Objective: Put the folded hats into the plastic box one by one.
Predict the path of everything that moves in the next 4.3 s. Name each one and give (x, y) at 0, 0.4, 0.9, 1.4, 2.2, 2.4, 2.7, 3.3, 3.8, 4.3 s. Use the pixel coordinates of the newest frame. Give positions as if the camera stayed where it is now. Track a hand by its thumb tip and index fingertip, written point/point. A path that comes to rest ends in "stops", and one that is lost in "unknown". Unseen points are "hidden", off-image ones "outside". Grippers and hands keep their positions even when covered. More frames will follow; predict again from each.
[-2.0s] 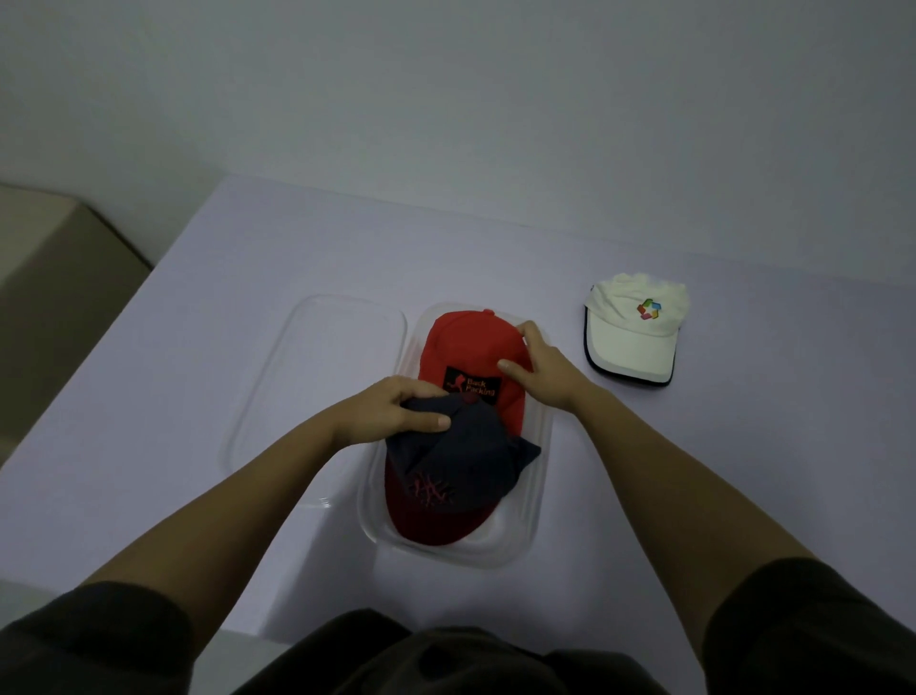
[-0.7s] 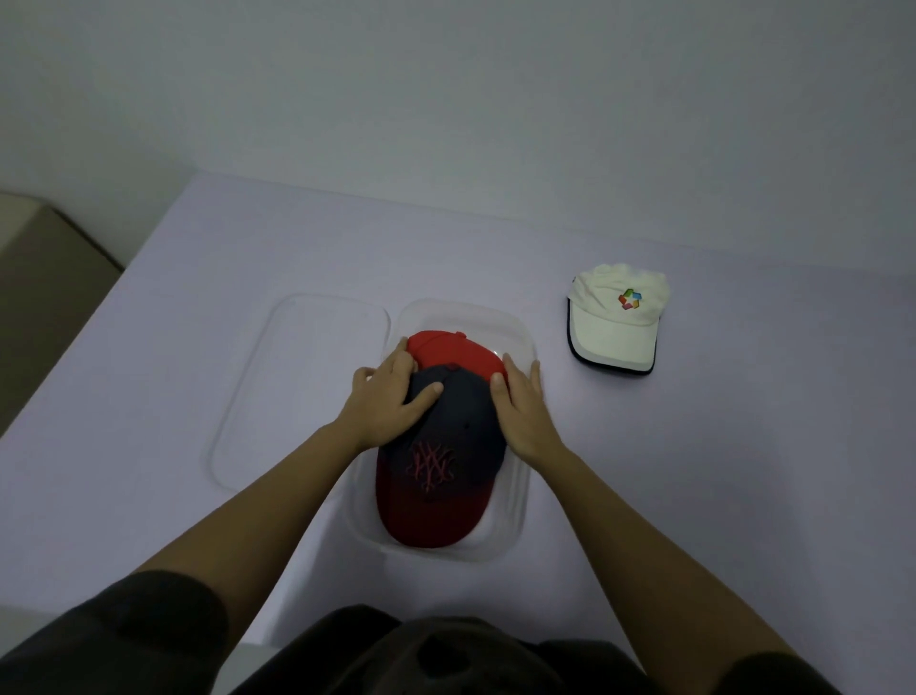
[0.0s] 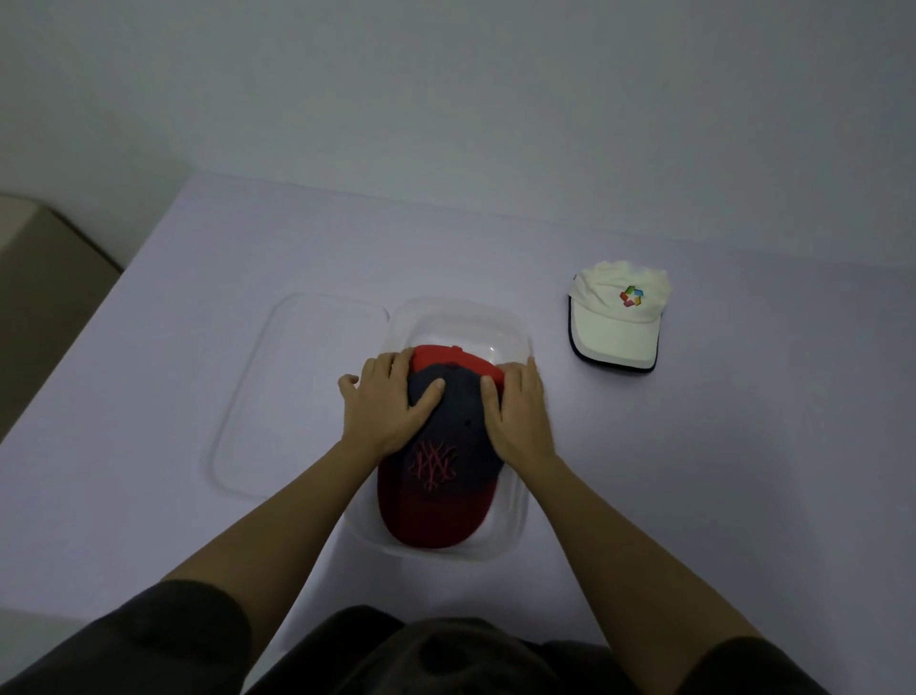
red cap: (455, 360) (495, 385) (495, 385) (495, 385) (495, 385) (495, 385) (495, 385) (445, 362) stops
navy cap with dark red brim: (441, 454) (442, 468) stops
white cap with colorful logo: (618, 315) (618, 315) (618, 315) (628, 324) (512, 232) (470, 236) (453, 256) (478, 313) (472, 327) (468, 323)
left hand: (439, 380)/(409, 351) (520, 306)/(496, 265) (614, 293)/(578, 250) (607, 306)/(607, 299) (482, 253)/(489, 236) (442, 258)/(457, 234) (418, 275)/(439, 243) (434, 329)/(463, 307) (412, 358)/(447, 354) (430, 291)/(441, 309)
right hand: (486, 379)/(498, 370) (605, 317)/(621, 309) (649, 322)/(694, 299) (645, 319)/(657, 298) (528, 242)/(552, 219) (486, 265)/(534, 229) (447, 383)/(481, 346) (450, 413)/(474, 342) (445, 421)/(471, 347) (447, 418)/(468, 335)

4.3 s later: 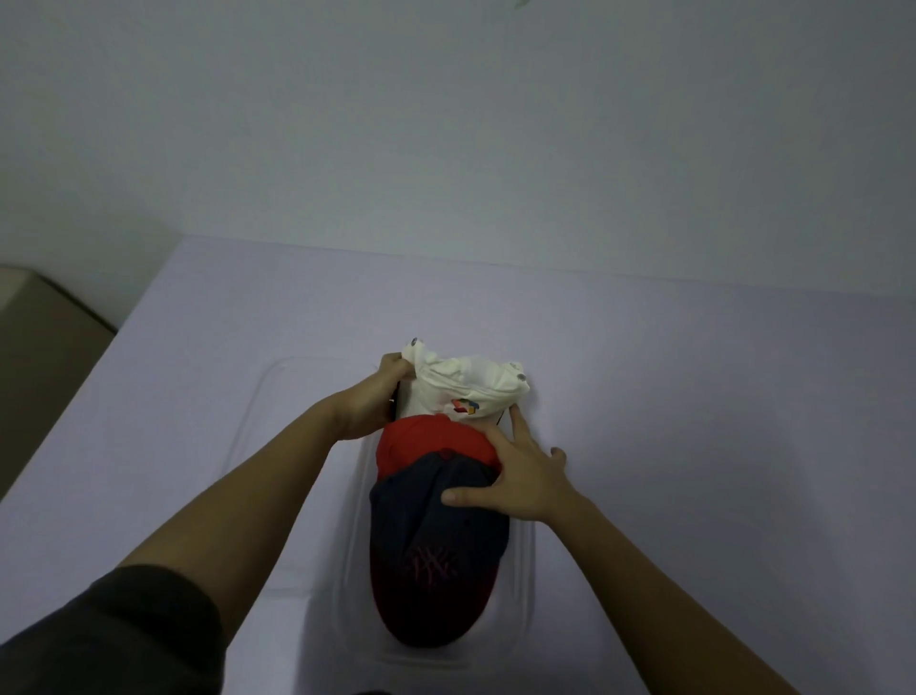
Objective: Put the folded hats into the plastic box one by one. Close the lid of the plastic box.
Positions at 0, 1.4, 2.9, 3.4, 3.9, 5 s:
clear plastic lid: (301, 480) (301, 480) (301, 480) (301, 480) (301, 480) (197, 465)
left hand: (420, 359)/(433, 372) (432, 409)/(429, 421) (423, 420)/(412, 391) (422, 412)/(412, 381) (267, 454)/(234, 433) (152, 472)/(151, 454)
right hand: (443, 500)/(461, 405) (508, 403)/(508, 383) (463, 443)/(484, 403) (467, 447)/(486, 405) (366, 488)/(383, 429) (510, 532)/(533, 510)

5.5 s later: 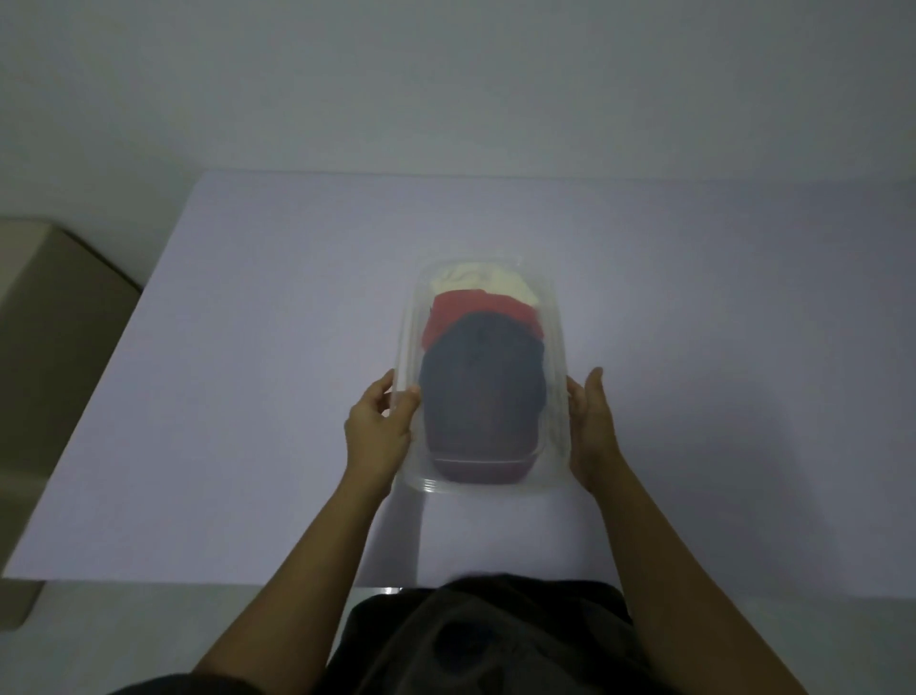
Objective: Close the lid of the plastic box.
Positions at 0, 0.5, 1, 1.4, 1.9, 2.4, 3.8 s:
red cap: (481, 305) (481, 305) (481, 305) (481, 305) (481, 305) (488, 306) (620, 209)
navy cap with dark red brim: (482, 397) (482, 397) (482, 397) (482, 397) (482, 397) (482, 400) (556, 203)
white cap with colorful logo: (484, 281) (484, 281) (484, 281) (484, 281) (484, 281) (496, 280) (651, 216)
clear plastic lid: (481, 370) (485, 359) (488, 363) (486, 365) (486, 367) (487, 371) (587, 181)
clear plastic box: (484, 383) (484, 383) (484, 383) (484, 383) (484, 383) (483, 386) (571, 219)
left hand: (410, 383)/(386, 368) (430, 367)/(397, 352) (424, 372)/(396, 350) (424, 378)/(397, 354) (428, 382)/(402, 355) (431, 368)/(408, 363) (502, 217)/(474, 217)
right hand: (586, 365)/(550, 371) (540, 373)/(559, 357) (547, 367)/(569, 349) (548, 370)/(565, 351) (546, 376)/(565, 354) (570, 338)/(582, 339) (674, 204)/(659, 222)

